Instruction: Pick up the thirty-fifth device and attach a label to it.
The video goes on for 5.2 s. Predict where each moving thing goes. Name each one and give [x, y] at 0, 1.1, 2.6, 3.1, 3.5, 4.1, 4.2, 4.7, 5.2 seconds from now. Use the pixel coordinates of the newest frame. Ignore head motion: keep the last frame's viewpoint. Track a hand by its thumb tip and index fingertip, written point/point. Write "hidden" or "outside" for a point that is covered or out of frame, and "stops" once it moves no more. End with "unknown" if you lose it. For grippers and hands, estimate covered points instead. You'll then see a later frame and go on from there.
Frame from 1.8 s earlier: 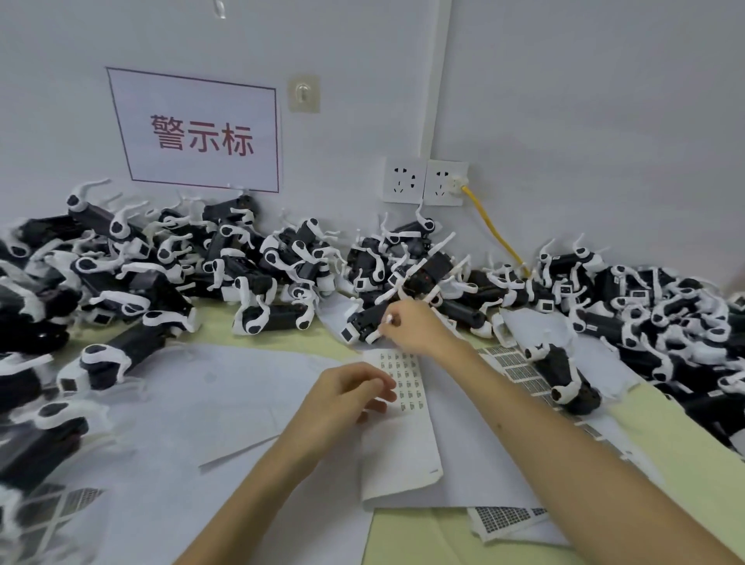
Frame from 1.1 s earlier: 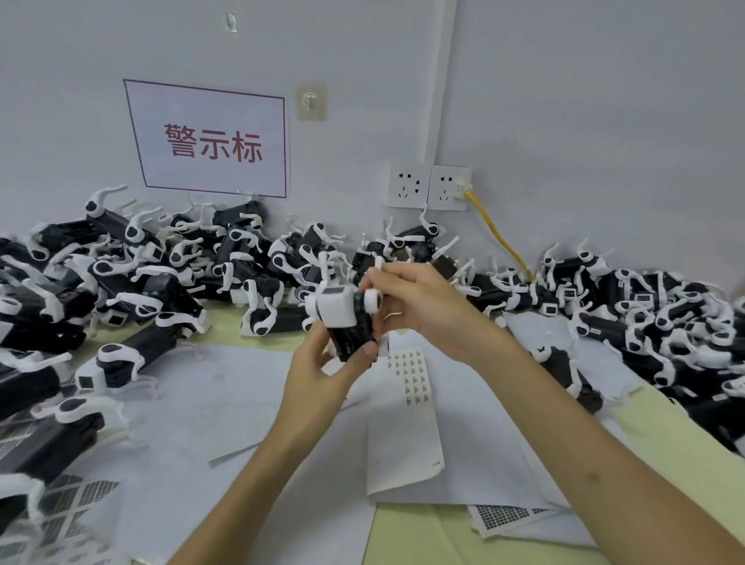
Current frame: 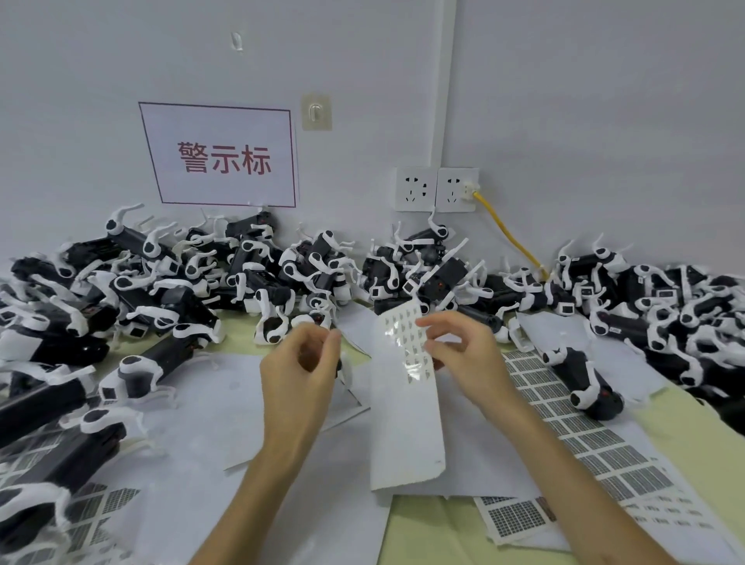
black and white robot dog toy: [332, 359] [332, 359] [332, 359] [332, 359] [305, 350] [389, 327] [394, 327] [393, 364] [363, 354]
white sheet of small labels: [406, 398] [403, 422] [410, 441] stops
left hand: [334, 332]/[335, 349] [383, 366]/[394, 355] [395, 366]/[410, 337] [370, 359]/[382, 327] [303, 354]/[282, 352] [381, 352]/[370, 339] [380, 356]/[372, 340] [393, 366]/[402, 350] [364, 356]/[377, 339]
right hand: [427, 345]/[417, 324] [393, 353]/[397, 348] [411, 341]/[407, 320] [407, 344]/[407, 349] [385, 362]/[395, 320] [378, 365]/[412, 291] [388, 348]/[418, 289] [425, 319]/[421, 296] [422, 329]/[417, 328]

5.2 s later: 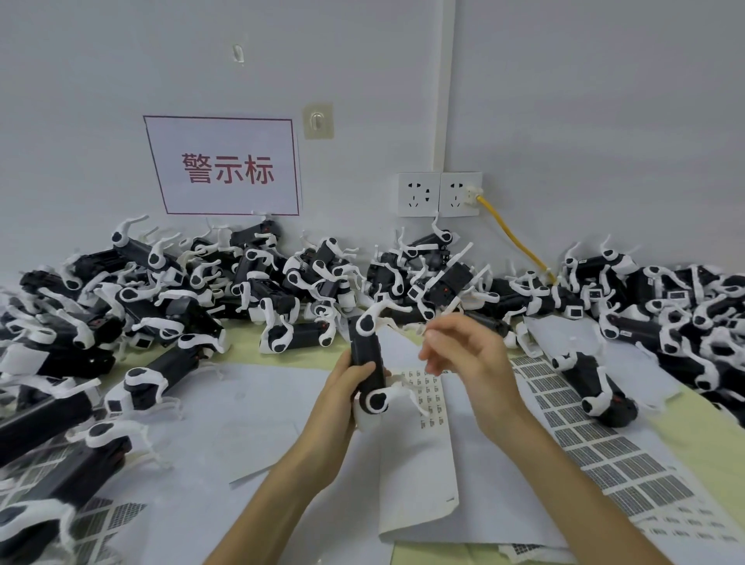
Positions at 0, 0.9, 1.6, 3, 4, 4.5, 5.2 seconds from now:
black and white robot dog toy: [368, 362] [382, 361] [382, 364] [402, 368] [381, 367] [479, 314] hidden
left hand: [369, 365]/[382, 347] [404, 382]/[371, 340] [411, 389]/[371, 340] [408, 381]/[421, 349] [358, 354]/[394, 367] unknown
right hand: [428, 337]/[423, 336] [404, 352]/[403, 357] [405, 354]/[405, 360] [404, 352]/[411, 366] [441, 343]/[431, 313] [500, 304]/[498, 309] [511, 309]/[503, 297]

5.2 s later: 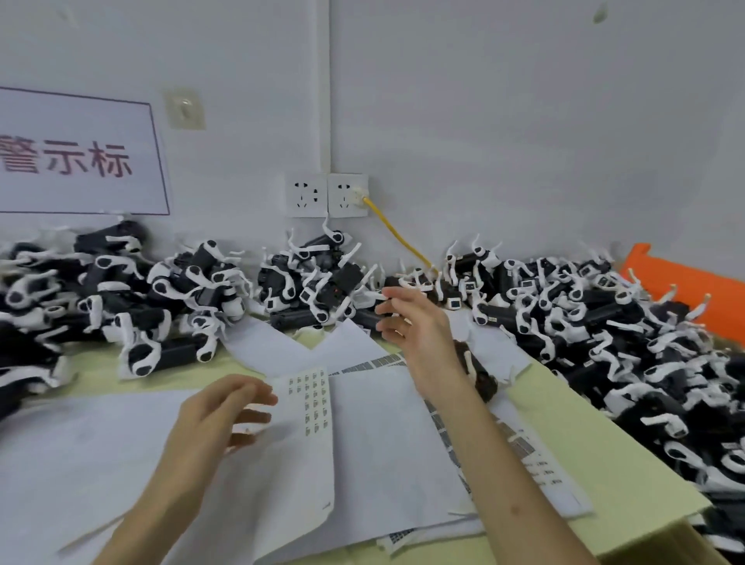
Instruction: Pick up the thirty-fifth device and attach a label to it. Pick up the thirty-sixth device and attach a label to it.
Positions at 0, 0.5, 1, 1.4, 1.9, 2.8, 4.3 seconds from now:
black and white robot dog toy: [172, 353] [172, 353] [163, 357] [222, 336] [187, 372] [223, 390] [230, 394]
white sheet of small labels: [291, 457] [291, 457] [291, 457] [291, 457] [291, 457] [296, 435] [281, 459]
left hand: [250, 385]/[269, 394] [309, 439]/[324, 430] [303, 440]/[321, 424] [243, 358]/[245, 352] [183, 353]/[209, 352] [223, 360]/[261, 357] [240, 369]/[269, 359]
right hand: [390, 306]/[382, 295] [253, 323]/[259, 294] [186, 327]/[197, 343] [271, 291]/[269, 319] [325, 360]/[339, 350] [286, 365]/[285, 335] [286, 366]/[285, 355]

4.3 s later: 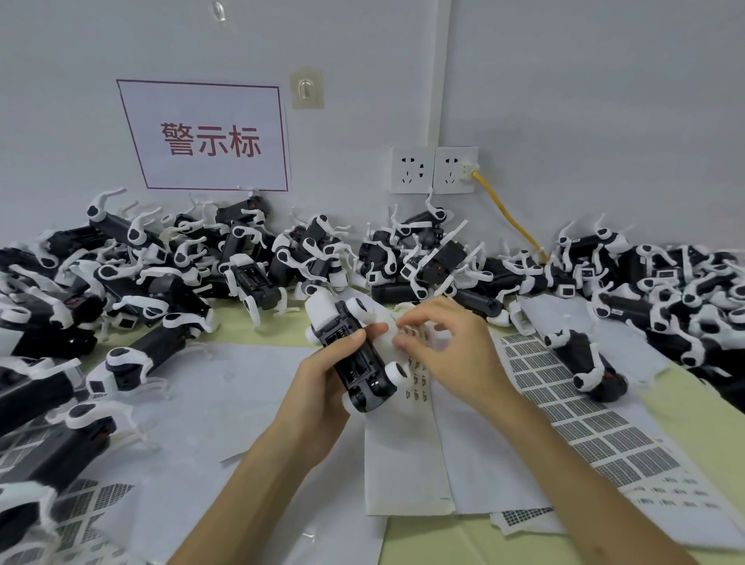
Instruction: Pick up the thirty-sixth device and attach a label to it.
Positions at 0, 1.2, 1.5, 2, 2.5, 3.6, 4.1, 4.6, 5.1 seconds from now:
black and white robot dog toy: [354, 355] [349, 357] [349, 354] [351, 352] [343, 326] [362, 348] [363, 342] stops
left hand: [366, 333]/[390, 328] [364, 333]/[388, 321] [365, 335]/[391, 331] [363, 333]/[382, 323] [327, 316]/[365, 313] [372, 333]/[384, 345] [390, 352]/[378, 327] [390, 358]/[374, 317] [391, 358]/[368, 310]
right hand: [398, 336]/[399, 325] [409, 322]/[405, 301] [406, 320]/[402, 316] [404, 322]/[406, 326] [364, 366]/[389, 293] [448, 297]/[444, 294] [386, 331]/[385, 336] stops

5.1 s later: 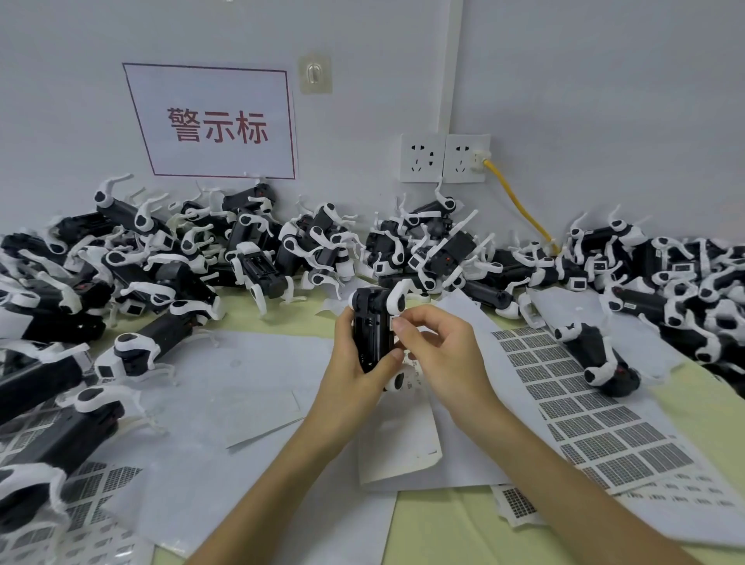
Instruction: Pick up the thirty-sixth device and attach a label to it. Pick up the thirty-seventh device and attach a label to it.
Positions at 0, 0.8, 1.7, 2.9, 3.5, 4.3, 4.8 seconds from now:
black and white robot dog toy: [374, 332] [375, 334] [385, 342] [644, 190] hidden hidden hidden
black and white robot dog toy: [261, 273] [261, 273] [261, 273] [261, 273] [261, 273] [249, 266] [315, 256]
left hand: [399, 348]/[376, 299] [395, 350]/[386, 304] [403, 351]/[408, 335] [333, 321]/[353, 326] [378, 355]/[385, 350] unknown
right hand: [396, 321]/[392, 325] [395, 321]/[404, 343] [397, 324]/[403, 349] [596, 256]/[572, 249] [436, 322]/[424, 321] [246, 296]/[279, 268] [353, 243]/[335, 255]

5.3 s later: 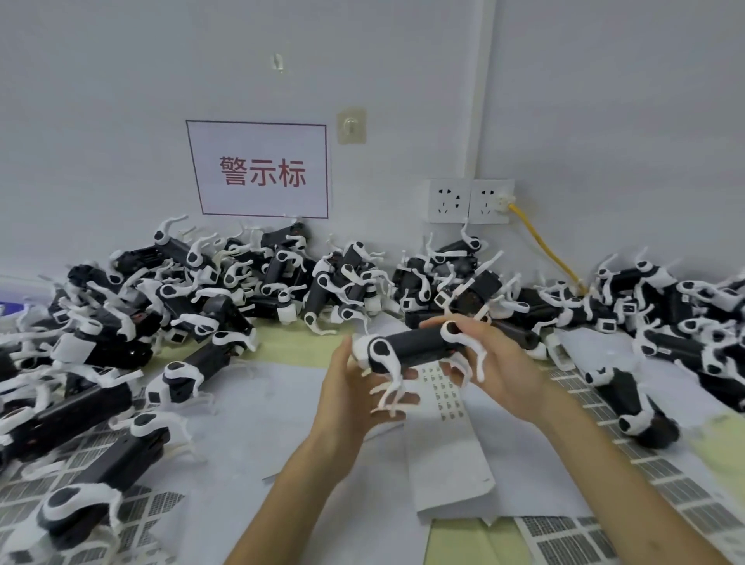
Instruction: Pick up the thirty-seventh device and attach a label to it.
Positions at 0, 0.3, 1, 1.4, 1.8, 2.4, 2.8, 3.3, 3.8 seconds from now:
black and white robot dog toy: [414, 348] [403, 332] [358, 351] stops
white sheet of small labels: [446, 437] [446, 437] [444, 411] [456, 422] [416, 416] [425, 417] [411, 423] [409, 412] [419, 422]
left hand: [355, 338]/[404, 360] [365, 336]/[395, 341] [344, 352]/[338, 329] [419, 363]/[424, 366] [395, 361]/[403, 355] [412, 382]/[412, 350] [411, 381]/[405, 365] [404, 375]/[398, 356] [412, 378]/[389, 338]
right hand: [451, 319]/[420, 327] [458, 307]/[439, 311] [456, 346]/[445, 330] [454, 339]/[452, 330] [420, 369]/[421, 353] [417, 374]/[422, 364] [421, 376]/[422, 385] [436, 357]/[429, 359] [418, 375]/[421, 368]

